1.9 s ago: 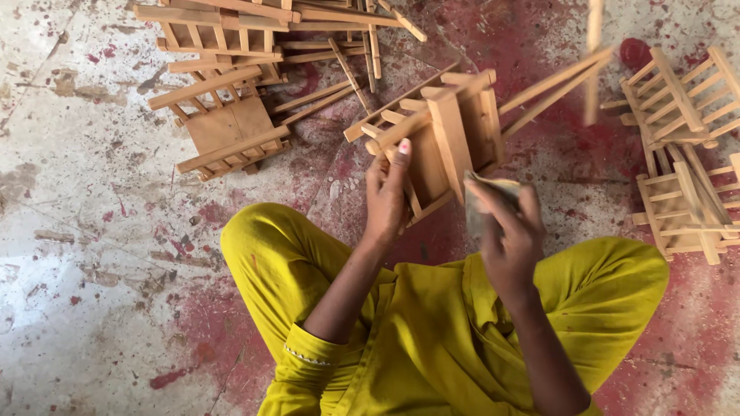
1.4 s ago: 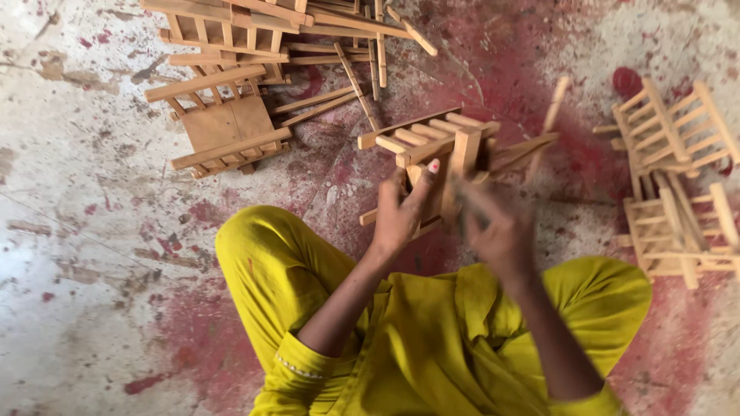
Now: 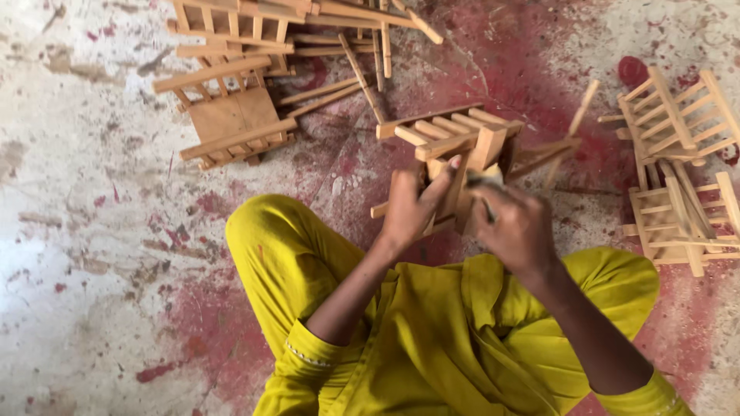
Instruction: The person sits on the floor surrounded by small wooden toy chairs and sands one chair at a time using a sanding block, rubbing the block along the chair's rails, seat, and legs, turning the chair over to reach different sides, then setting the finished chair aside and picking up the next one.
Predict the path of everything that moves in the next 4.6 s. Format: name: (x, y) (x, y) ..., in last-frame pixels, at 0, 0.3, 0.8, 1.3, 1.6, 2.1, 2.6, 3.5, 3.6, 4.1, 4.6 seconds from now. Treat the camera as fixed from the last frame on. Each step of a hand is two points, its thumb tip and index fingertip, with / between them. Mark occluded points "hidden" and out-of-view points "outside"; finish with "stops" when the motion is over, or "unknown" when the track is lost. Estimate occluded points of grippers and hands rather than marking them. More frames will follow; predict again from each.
small wooden toy cart with slatted rails and T-shaped handle: (460, 159) (454, 167) (458, 179) (454, 172) (461, 181) (454, 169) (457, 180) (456, 171) (463, 178) (467, 165) (456, 153)
folded gray sandpaper: (486, 185) (483, 208) (484, 159) (481, 212) (505, 178) (470, 224) (496, 185) (461, 226) (500, 187) (509, 171) (541, 168)
left hand: (449, 168)/(444, 180) (431, 154)/(433, 160) (425, 158)/(429, 168) (413, 155)/(407, 179) (423, 163)/(420, 184) (412, 163)/(416, 167) (416, 168)/(413, 181) (418, 158)/(415, 174) (428, 168)/(425, 184) (442, 174)/(445, 174) (449, 200)/(445, 179)
right hand: (477, 206)/(467, 199) (485, 205)/(479, 190) (498, 179)/(498, 181) (495, 198)/(482, 200) (511, 177)/(502, 179) (502, 202)/(479, 202) (510, 200)/(492, 197) (491, 211)/(471, 206) (505, 198)/(491, 190) (512, 165)/(540, 152) (537, 156)/(540, 147)

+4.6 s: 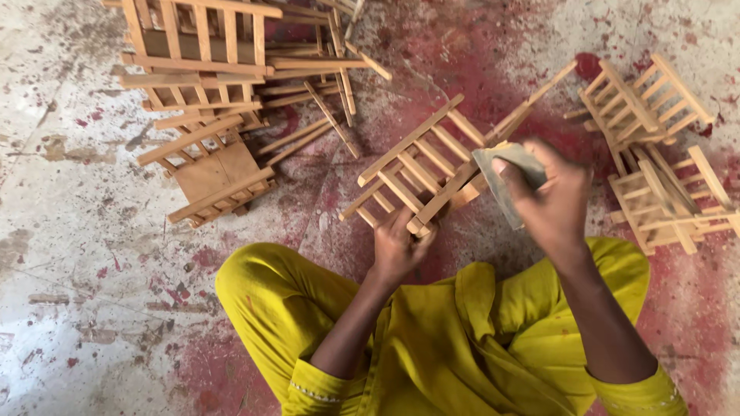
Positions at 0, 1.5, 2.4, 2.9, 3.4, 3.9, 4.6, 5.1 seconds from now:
small wooden toy cart with slatted rails and T-shaped handle: (430, 173) (421, 167) (409, 164) (405, 161) (401, 160) (408, 155) (407, 149) (409, 149)
folded gray sandpaper: (506, 177) (476, 189) (465, 177) (490, 191) (449, 225) (438, 218) stops
left hand: (431, 218)/(424, 199) (421, 229)/(415, 213) (413, 223)/(406, 206) (396, 208)/(393, 200) (394, 198)/(382, 189) (405, 203)/(399, 194) (397, 198)/(394, 189) (396, 201)/(394, 194)
right hand: (499, 167)/(501, 158) (509, 204)/(481, 174) (489, 187)/(457, 163) (493, 193)/(498, 173) (454, 231)/(461, 248) (449, 216)/(439, 207) stops

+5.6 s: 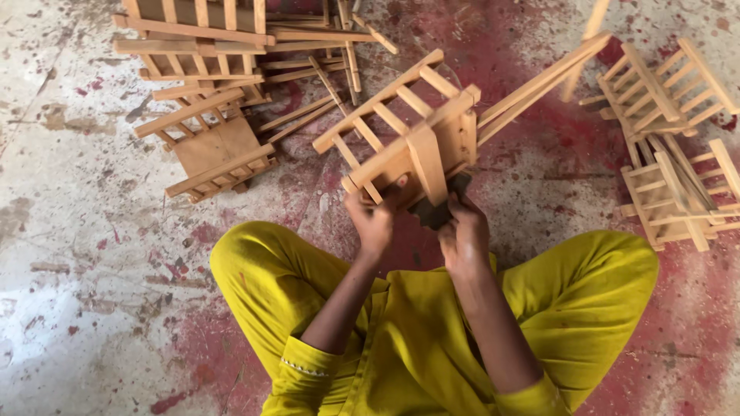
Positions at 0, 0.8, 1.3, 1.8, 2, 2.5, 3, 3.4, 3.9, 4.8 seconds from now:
small wooden toy cart with slatted rails and T-shaped handle: (413, 136) (426, 140) (427, 148) (429, 153) (419, 158) (412, 161) (421, 166) (420, 164) (410, 170) (523, 82)
folded gray sandpaper: (441, 202) (442, 176) (488, 141) (527, 148) (471, 162) (469, 170) (479, 125) (486, 132) (512, 132) (597, 188)
left hand: (393, 188)/(388, 181) (409, 196)/(414, 177) (412, 198)/(420, 183) (409, 186)/(408, 178) (403, 184)/(397, 174) (397, 183)/(390, 168) (401, 172)/(393, 173) (397, 176)/(389, 168) (380, 176)/(372, 165) (512, 107)/(530, 87)
right hand: (453, 199)/(447, 190) (472, 155)/(442, 139) (509, 152)/(479, 137) (536, 152)/(550, 133) (477, 174)/(469, 161) (475, 172)/(469, 161) (485, 166)/(470, 150) (517, 145)/(522, 113) (513, 148)/(514, 118) (594, 197)/(611, 188)

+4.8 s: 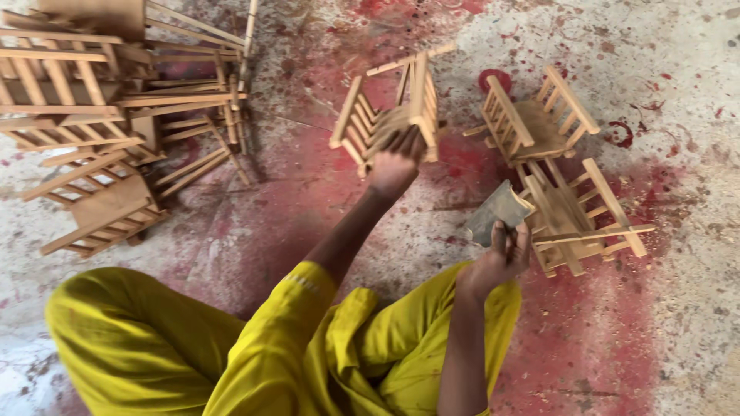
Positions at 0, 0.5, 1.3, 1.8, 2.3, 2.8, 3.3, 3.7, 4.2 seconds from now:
small wooden toy cart with slatted rails and T-shaped handle: (393, 121) (444, 126) (425, 151) stops
folded gray sandpaper: (498, 215) (493, 218) (481, 206) (397, 212) (363, 244) (362, 251) (359, 253) (368, 247) (406, 244)
small wooden toy cart with slatted rails and T-shaped handle: (110, 205) (110, 205) (110, 205) (110, 205) (110, 205) (106, 200) (143, 242) (149, 246) (252, 208)
left hand: (413, 143)/(424, 124) (456, 152)/(468, 126) (393, 280)/(390, 258) (420, 379)/(432, 358) (412, 369)/(421, 348) (182, 191)/(165, 177) (223, 240)/(225, 223) (217, 249)/(214, 246) (283, 246)/(297, 237)
right hand: (497, 224)/(512, 214) (497, 228)/(506, 218) (490, 195)/(504, 186) (385, 206)/(387, 189) (349, 231)/(352, 224) (344, 245)/(353, 235) (344, 248)/(350, 237) (356, 239)/(364, 228) (388, 231)/(419, 219)

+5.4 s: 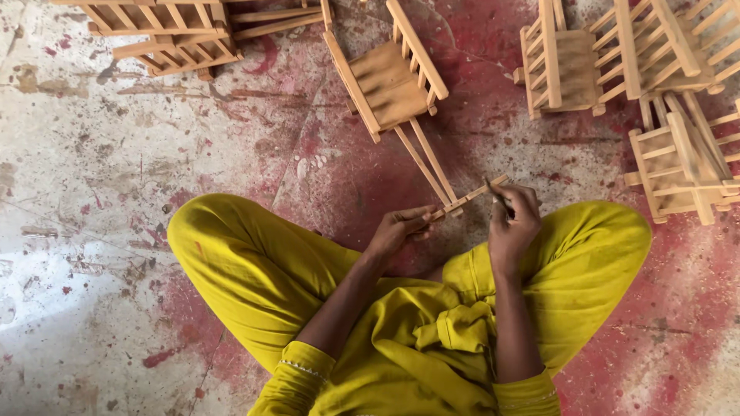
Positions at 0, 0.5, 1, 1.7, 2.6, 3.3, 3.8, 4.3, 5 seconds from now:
folded gray sandpaper: (498, 198) (470, 212) (470, 216) (482, 207) (483, 198) (482, 195) (475, 195) (433, 222) (461, 199)
left hand: (427, 212)/(437, 207) (412, 199)/(442, 210) (416, 207)/(440, 217) (417, 207)/(439, 216) (417, 207)/(438, 218) (409, 204)/(435, 217) (401, 202)/(432, 219) (395, 201)/(435, 218) (390, 198)/(445, 210)
right hand: (496, 199)/(501, 183) (460, 224)/(462, 200) (465, 216)/(478, 197) (470, 217)/(458, 206) (457, 222)/(460, 212) (469, 217)/(472, 202) (471, 218)/(462, 204) (447, 228)/(445, 215) (455, 220)/(457, 198)

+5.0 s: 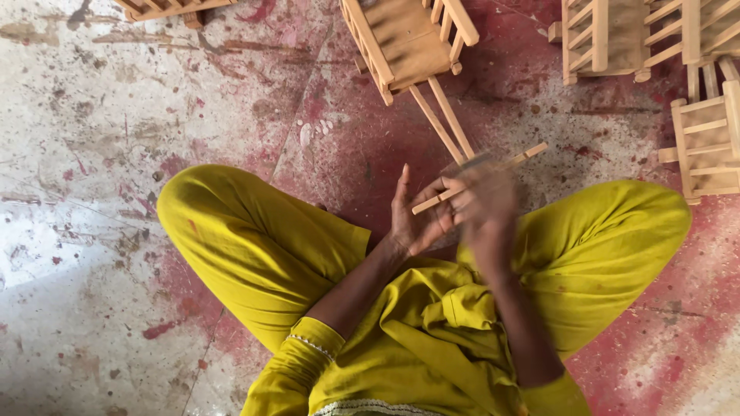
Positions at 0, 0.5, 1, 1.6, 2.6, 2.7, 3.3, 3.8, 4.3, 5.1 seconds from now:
folded gray sandpaper: (476, 171) (491, 163) (502, 163) (430, 201) (562, 173) (548, 196) (494, 193) (490, 184) (455, 184) (475, 190)
left hand: (399, 167)/(459, 183) (394, 167)/(466, 167) (392, 164)/(465, 170) (391, 166)/(465, 168) (426, 168)/(461, 163) (429, 169)/(458, 165) (439, 167)/(460, 171) (426, 160)/(449, 165) (422, 163)/(444, 166) (432, 167)/(456, 173)
right hand: (469, 194)/(473, 171) (495, 186)/(481, 164) (501, 190)/(489, 166) (473, 196)/(456, 178) (554, 183)/(570, 170) (531, 192)/(540, 185) (516, 177)/(493, 181) (490, 173)/(482, 175) (474, 165)/(461, 168) (478, 174)/(472, 176)

